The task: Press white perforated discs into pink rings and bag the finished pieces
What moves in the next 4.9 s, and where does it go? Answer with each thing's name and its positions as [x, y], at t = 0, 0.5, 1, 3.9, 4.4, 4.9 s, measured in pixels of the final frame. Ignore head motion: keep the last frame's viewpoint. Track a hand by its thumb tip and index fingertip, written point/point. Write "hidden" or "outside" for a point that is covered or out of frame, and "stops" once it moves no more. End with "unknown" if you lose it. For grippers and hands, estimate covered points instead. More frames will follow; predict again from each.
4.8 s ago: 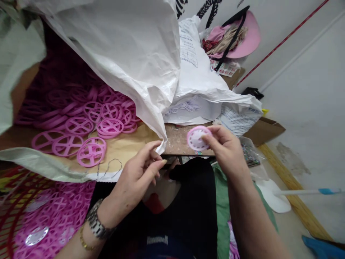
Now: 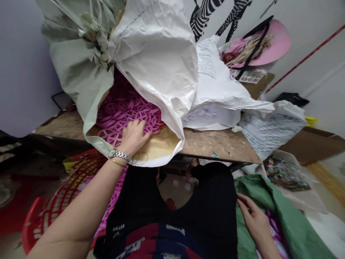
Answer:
pink spoked ring: hidden [172, 144] [183, 152] [165, 145] stops
left hand: [151, 131]/[146, 123] [175, 154]/[173, 130] [184, 155]/[184, 142] [168, 142]/[166, 144] stops
right hand: [237, 199]/[234, 195] [214, 164]/[209, 157] [188, 149]/[187, 146] unknown

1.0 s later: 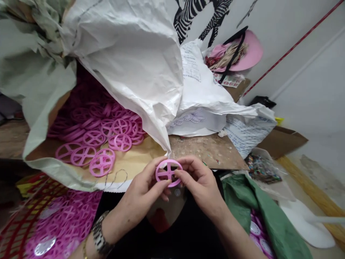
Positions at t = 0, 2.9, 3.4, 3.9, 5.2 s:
pink spoked ring: [169, 173] [149, 159] stops
left hand: [170, 178]/[170, 158] [152, 156]/[150, 156] [153, 157]/[151, 156] stops

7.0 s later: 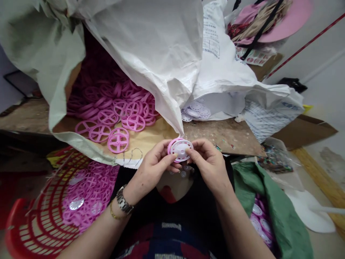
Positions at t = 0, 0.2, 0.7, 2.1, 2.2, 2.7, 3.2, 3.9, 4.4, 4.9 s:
pink spoked ring: [178, 150] [179, 150] [182, 153] [178, 158] [178, 158] [182, 158] [192, 154] [213, 140] [214, 137] [214, 137]
white perforated disc: [182, 150] [181, 151] [182, 155] [178, 160] [178, 160] [182, 160] [192, 155] [213, 137] stops
left hand: [179, 153]/[179, 142] [179, 154]/[179, 144] [180, 157]/[185, 147] [177, 152]/[182, 152] [178, 153]/[182, 151] [182, 160]/[185, 151] [181, 160]/[181, 145] [143, 127]/[136, 109] [177, 160]/[173, 127] [172, 147]/[175, 143]
right hand: [186, 148]/[188, 149] [186, 151]/[188, 144] [186, 154]/[184, 151] [182, 158]/[180, 158] [182, 158]/[181, 159] [188, 157]/[185, 160] [195, 154]/[192, 151] [218, 137]/[219, 134] [191, 147]/[188, 140] [190, 134]/[187, 135]

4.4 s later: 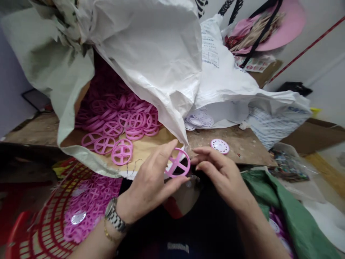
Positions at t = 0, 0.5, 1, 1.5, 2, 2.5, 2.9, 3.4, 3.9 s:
pink spoked ring: [177, 163] [175, 162] [173, 164] [174, 164] [174, 161] [172, 162] [177, 166] [180, 167] [184, 172]
white perforated disc: hidden hidden hidden [199, 118] [192, 151] [183, 163] [182, 168] [181, 171] [184, 179]
left hand: [182, 173]/[178, 140] [178, 159]/[180, 155] [175, 160]/[176, 155] [175, 160]/[177, 156] [174, 157]/[177, 152] [179, 163]/[178, 152] [181, 167]/[184, 157] [183, 170]/[188, 165] [182, 173]/[186, 177]
right hand: [197, 160]/[193, 151] [195, 145]/[192, 146] [200, 124]/[198, 123] [207, 121]/[204, 122] [208, 157]/[201, 156] [195, 165]/[193, 155] [190, 164]/[190, 164] [187, 168]/[186, 160] [186, 174]/[188, 177]

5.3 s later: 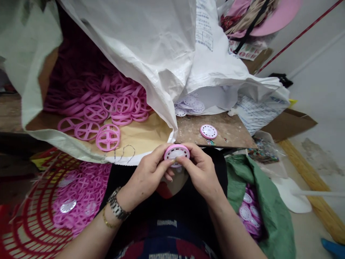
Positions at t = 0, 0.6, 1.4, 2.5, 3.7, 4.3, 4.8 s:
pink spoked ring: [177, 154] [215, 129] [210, 129] stops
white perforated disc: [177, 156] [215, 129] [210, 127] stops
pink spoked ring: [108, 137] [108, 137] [108, 137] [112, 136] [151, 153] [166, 147] [158, 147]
left hand: [174, 159]/[178, 147] [166, 152]/[167, 138] [163, 151]/[167, 144] [119, 136]/[108, 114] [144, 136]/[150, 131] [154, 140]/[162, 144] [155, 143]/[158, 146]
right hand: [178, 157]/[176, 152] [214, 131]/[216, 123] [211, 127]/[213, 122] [194, 145]/[190, 140] [156, 163]/[151, 153] [174, 148]/[171, 143] [176, 157]/[160, 155]

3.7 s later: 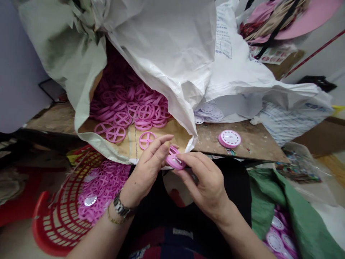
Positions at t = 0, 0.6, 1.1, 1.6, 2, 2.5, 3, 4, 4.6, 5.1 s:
pink spoked ring: [174, 158] [188, 152] [180, 152] [176, 152] [177, 155] [187, 160] [201, 182] [224, 204] [210, 189] [209, 183]
white perforated disc: hidden hidden hidden hidden [205, 114] [205, 149] [198, 175] [214, 195] [205, 185] [206, 182]
left hand: [169, 142]/[173, 136] [178, 145]/[183, 150] [178, 149]/[180, 152] [177, 149]/[174, 153] [177, 151]/[176, 154] [185, 154]/[185, 154] [201, 174]/[197, 166] [214, 193]/[210, 194] [210, 186]/[208, 182] [208, 185]/[211, 174]
right hand: [178, 168]/[175, 158] [195, 154]/[193, 150] [198, 164]/[183, 160] [205, 125]/[199, 119] [202, 120]/[198, 120] [220, 153]/[209, 148] [215, 185]/[201, 174] [216, 196]/[213, 193] [209, 183]/[205, 183] [212, 174]/[207, 178]

